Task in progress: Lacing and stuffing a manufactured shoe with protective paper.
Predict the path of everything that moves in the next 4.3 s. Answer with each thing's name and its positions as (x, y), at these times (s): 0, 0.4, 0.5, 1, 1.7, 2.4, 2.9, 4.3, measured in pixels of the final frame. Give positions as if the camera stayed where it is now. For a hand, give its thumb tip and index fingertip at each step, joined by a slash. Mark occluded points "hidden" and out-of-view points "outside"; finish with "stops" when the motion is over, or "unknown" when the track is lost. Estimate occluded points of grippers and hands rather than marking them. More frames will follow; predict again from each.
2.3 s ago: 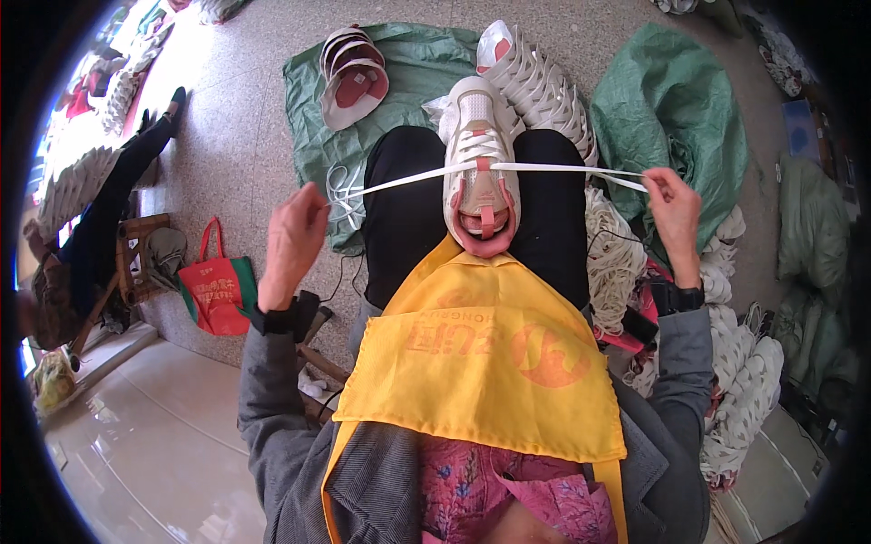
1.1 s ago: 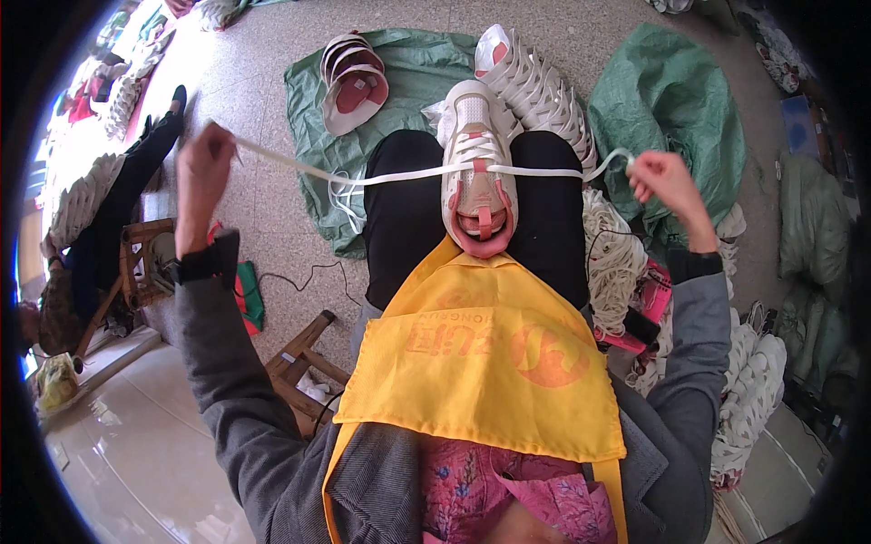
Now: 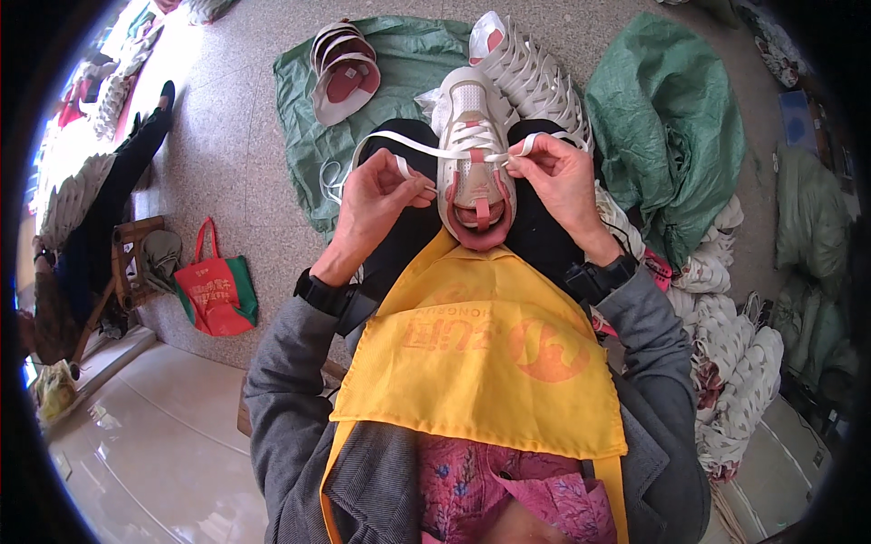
left hand: (422, 177)/(408, 181) (427, 171)/(413, 172) (431, 165)/(419, 168) (431, 160)/(420, 161) (440, 162)/(423, 160) (458, 181)/(432, 170) (451, 177)/(443, 161) (449, 173)/(440, 161)
right hand: (515, 155)/(513, 153) (511, 162)/(513, 159) (508, 161)/(511, 157) (508, 163)/(513, 157) (508, 164)/(513, 158) (501, 187)/(509, 164) (510, 169)/(511, 154) (474, 169)/(476, 160)

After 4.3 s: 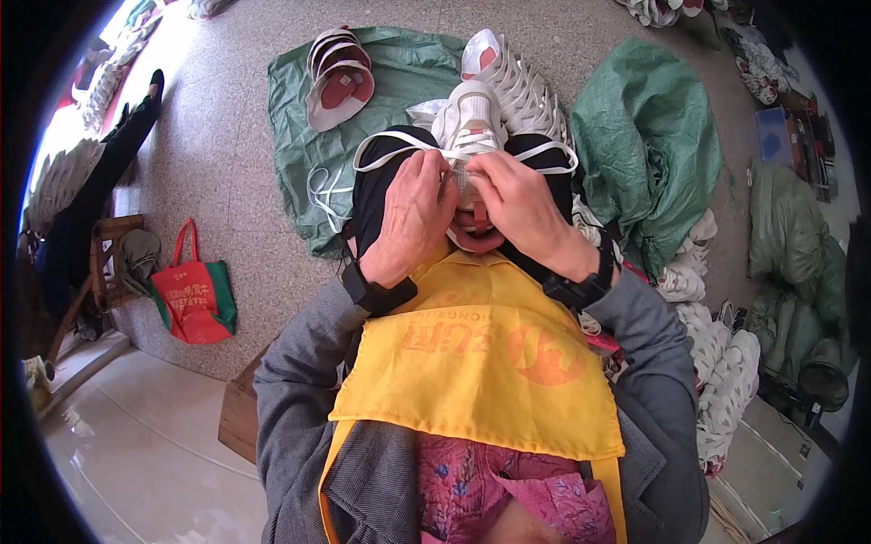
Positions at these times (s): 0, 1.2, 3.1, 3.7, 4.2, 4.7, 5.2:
white flat shoelace: (472, 146) (477, 140) (477, 168) stops
left hand: (451, 181)/(443, 169) (480, 186)/(487, 176) (423, 145)/(430, 159) (430, 165)/(432, 164) (435, 178)/(419, 169) (363, 189)/(341, 183) (370, 196)/(353, 192)
right hand: (477, 177)/(479, 169) (498, 197)/(503, 193) (570, 189)/(573, 191) (564, 173)/(566, 164) (505, 176)/(505, 153) (500, 188)/(511, 160) (509, 179)/(515, 163)

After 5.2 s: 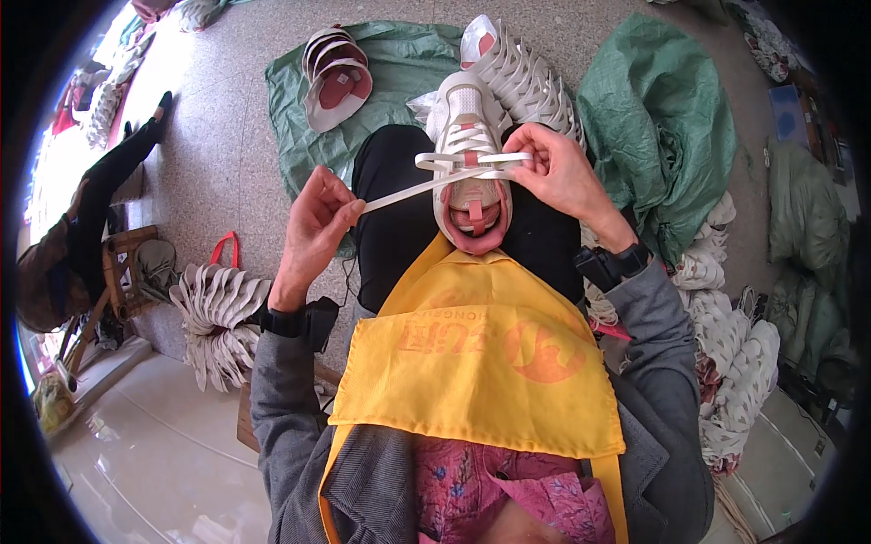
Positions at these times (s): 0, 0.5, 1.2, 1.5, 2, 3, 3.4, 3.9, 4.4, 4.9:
left hand: (361, 201)/(344, 198) (371, 195)/(353, 194) (378, 208)/(363, 203) (370, 206)/(360, 204) (312, 227)/(303, 226) (271, 113)/(264, 115) (406, 202)/(397, 206) (411, 179)/(403, 179) (423, 188)/(417, 187) (429, 187)/(421, 188)
right hand: (506, 171)/(512, 154) (524, 155)/(511, 147) (539, 181)/(541, 162) (545, 177)/(545, 169) (624, 184)/(622, 177) (622, 136)/(620, 141) (533, 186)/(528, 181) (517, 171)/(517, 164) (513, 178)/(516, 167) (513, 179)/(515, 171)

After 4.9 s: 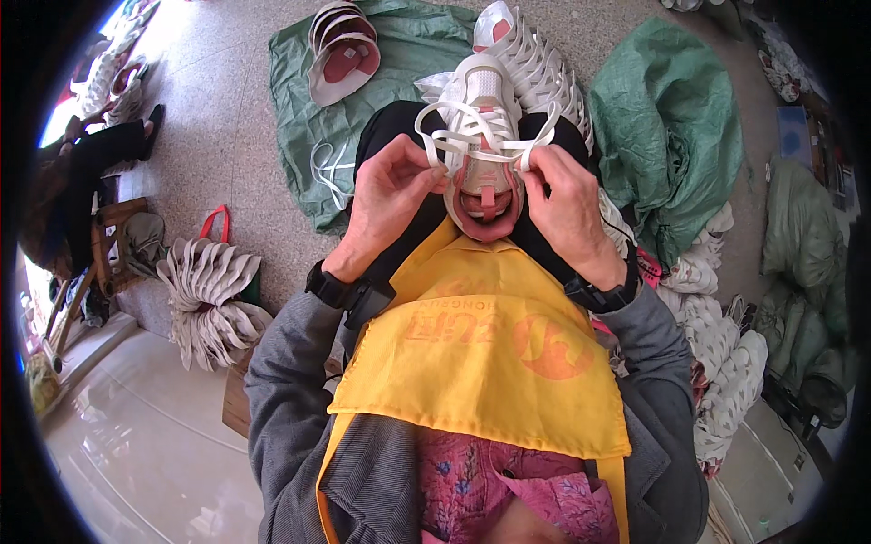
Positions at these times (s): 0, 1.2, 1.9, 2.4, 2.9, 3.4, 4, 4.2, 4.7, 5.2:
left hand: (439, 169)/(431, 168) (444, 158)/(438, 159) (463, 166)/(456, 160) (460, 165)/(448, 160) (462, 176)/(448, 162) (450, 165)/(448, 151) (451, 166)/(449, 152) (450, 165)/(447, 153) (455, 166)/(446, 156) (461, 158)/(442, 156)
right hand: (526, 167)/(530, 159) (524, 165)/(530, 160) (526, 163)/(528, 159) (524, 163)/(530, 161) (516, 179)/(527, 167) (527, 176)/(524, 166) (473, 234)/(478, 228) (475, 177)/(477, 171) (483, 184)/(490, 182) (531, 234)/(536, 231)

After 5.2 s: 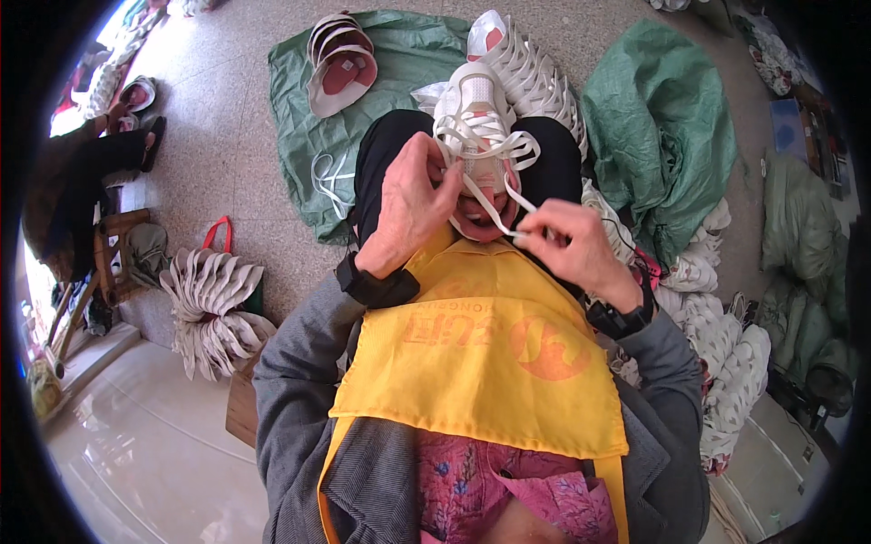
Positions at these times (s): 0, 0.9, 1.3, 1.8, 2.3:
white flat shoelace: (482, 147) (480, 148) (478, 149) (475, 148) (448, 133)
left hand: (458, 163)/(440, 162) (416, 154)/(411, 159) (416, 177)/(397, 176) (474, 245)/(473, 222) (446, 221)/(445, 183)
right hand: (528, 235)/(533, 232) (552, 145)/(551, 136) (547, 184)/(556, 177) (511, 184)/(520, 162) (547, 155)/(546, 145)

